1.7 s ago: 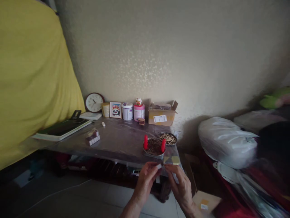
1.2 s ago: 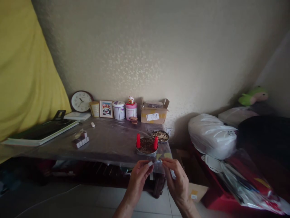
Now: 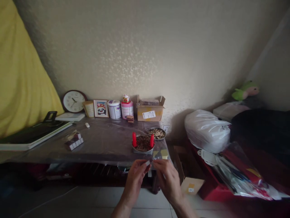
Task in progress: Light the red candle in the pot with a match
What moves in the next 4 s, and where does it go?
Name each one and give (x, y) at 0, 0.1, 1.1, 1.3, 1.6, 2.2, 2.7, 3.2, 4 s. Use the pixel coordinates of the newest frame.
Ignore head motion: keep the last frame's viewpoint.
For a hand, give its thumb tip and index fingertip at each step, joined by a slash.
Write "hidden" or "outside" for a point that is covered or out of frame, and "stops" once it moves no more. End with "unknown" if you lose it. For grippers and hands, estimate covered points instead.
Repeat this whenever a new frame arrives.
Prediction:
wooden match: (152, 161) (153, 161) (164, 154) (168, 152) (170, 151) (167, 151) (164, 147) (161, 139) (156, 135)
right hand: (160, 167)/(155, 166) (160, 164)/(156, 164) (167, 158)/(164, 157) (173, 155)/(170, 155) (173, 155)/(172, 156) (171, 154)/(170, 156) (167, 149)/(167, 149) (164, 141)/(165, 142) (159, 135)/(159, 137)

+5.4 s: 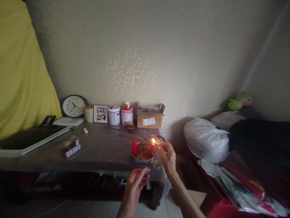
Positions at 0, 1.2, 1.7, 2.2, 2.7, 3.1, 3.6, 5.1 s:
small matchbox: (146, 171) (147, 171) (148, 173) (147, 173) (148, 173) (150, 174) (149, 174) (154, 187)
wooden match: (156, 144) (191, 145) (182, 150) (180, 152) (171, 152) (164, 142) hidden hidden
left hand: (143, 170)/(144, 171) (144, 171)/(145, 174) (145, 171)/(145, 174) (144, 172)/(145, 174) (145, 172)/(146, 174) (145, 173)/(146, 176) (145, 173)/(145, 176) (149, 184)/(150, 182)
right hand: (160, 146)/(159, 147) (197, 151)/(196, 154) (189, 152)/(189, 154) (185, 154)/(186, 156) (174, 153)/(174, 154) (166, 144)/(165, 145) (163, 141)/(161, 141) (154, 193)/(154, 186)

